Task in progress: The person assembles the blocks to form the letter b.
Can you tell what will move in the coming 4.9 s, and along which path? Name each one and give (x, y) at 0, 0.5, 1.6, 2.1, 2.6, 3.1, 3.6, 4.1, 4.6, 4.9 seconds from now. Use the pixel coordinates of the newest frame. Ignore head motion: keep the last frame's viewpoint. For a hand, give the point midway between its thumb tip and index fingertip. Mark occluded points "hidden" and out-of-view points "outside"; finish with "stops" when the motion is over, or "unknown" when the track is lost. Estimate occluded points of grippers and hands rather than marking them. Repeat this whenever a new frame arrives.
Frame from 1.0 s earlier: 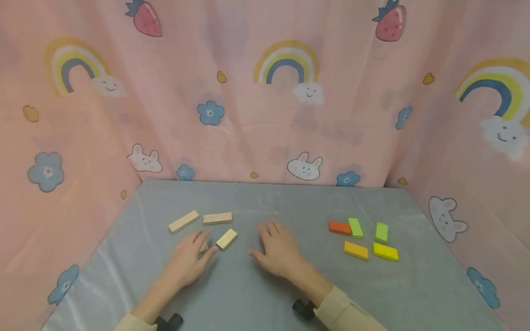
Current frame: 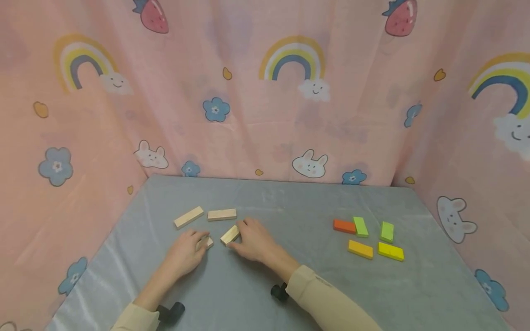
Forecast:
plain wooden block: (230, 235) (230, 235) (253, 247) (269, 256) (275, 262) stops
plain wooden block: (202, 244) (202, 244) (202, 244) (202, 244) (204, 245) (203, 249) (211, 248) (233, 243) (251, 236) (262, 236)
left hand: (216, 238) (217, 240) (217, 240) (217, 240) (217, 241) (214, 248) (221, 247) (243, 242) (261, 234) (271, 235)
right hand: (240, 234) (238, 236) (260, 247) (276, 255) (282, 262) (284, 264) stops

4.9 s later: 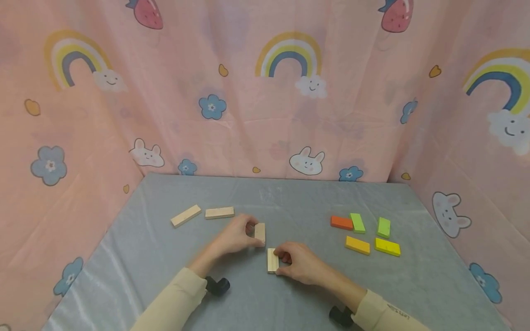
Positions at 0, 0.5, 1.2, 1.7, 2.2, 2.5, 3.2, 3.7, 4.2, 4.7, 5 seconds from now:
plain wooden block: (260, 234) (268, 235) (271, 237) (272, 238) stops
left hand: (269, 232) (277, 233) (279, 234) (280, 234) (280, 235) (280, 236) (280, 238) (277, 233) (259, 214) (234, 204) (227, 205)

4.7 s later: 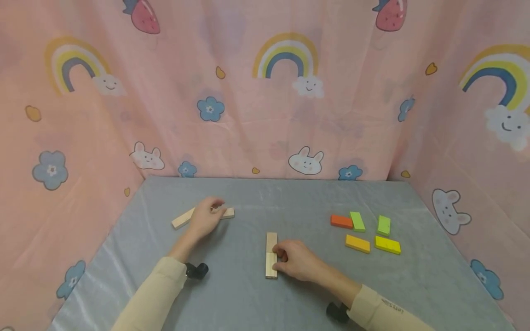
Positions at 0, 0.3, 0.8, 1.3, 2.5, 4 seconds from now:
plain wooden block: (220, 213) (221, 214) (225, 216) (227, 218) (232, 218) (267, 217)
left hand: (234, 205) (226, 205) (230, 213) (236, 214) (242, 216) (277, 215)

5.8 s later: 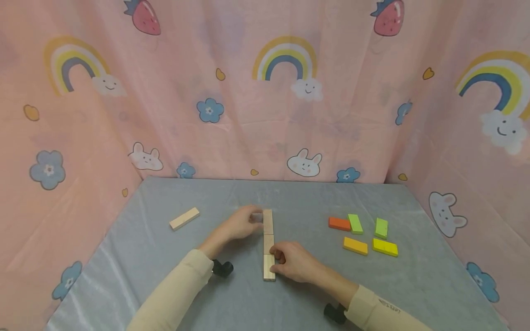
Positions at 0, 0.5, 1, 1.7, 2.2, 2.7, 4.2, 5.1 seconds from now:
plain wooden block: (185, 218) (185, 218) (186, 217) (188, 216) (188, 218) (192, 220) (238, 204) (263, 197)
left hand: (270, 217) (246, 212) (220, 205) (193, 208) (195, 214) (204, 219) (250, 205) (274, 197)

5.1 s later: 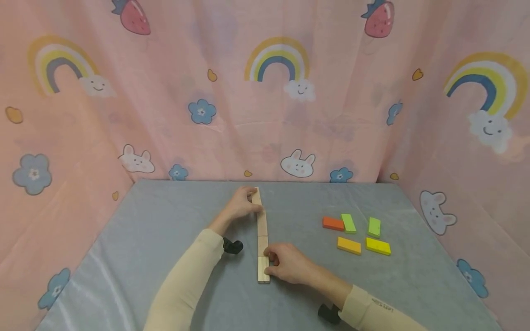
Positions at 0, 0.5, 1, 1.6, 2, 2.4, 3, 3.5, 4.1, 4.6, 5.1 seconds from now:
yellow-orange block: (349, 246) (349, 246) (349, 246) (349, 246) (349, 246) (349, 246) (349, 246) (349, 246) (349, 245) (347, 244) (333, 238)
left hand: (268, 198) (271, 198) (271, 200) (271, 201) (271, 210) (270, 218) (272, 225) stops
right hand: (272, 265) (272, 264) (272, 264) (272, 265) (277, 263) (288, 258) (320, 245) (343, 240) (354, 243) (351, 243) (338, 237)

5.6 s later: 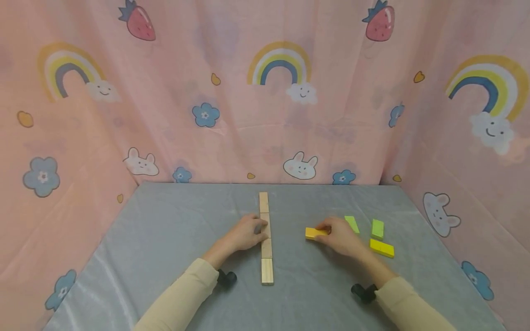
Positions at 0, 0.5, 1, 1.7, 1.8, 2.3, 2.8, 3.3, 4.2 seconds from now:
yellow-orange block: (316, 234) (295, 227) (282, 224) stops
right hand: (321, 232) (301, 226) (288, 223) (286, 225) (287, 224) (289, 226) (289, 227) (307, 229) (339, 222)

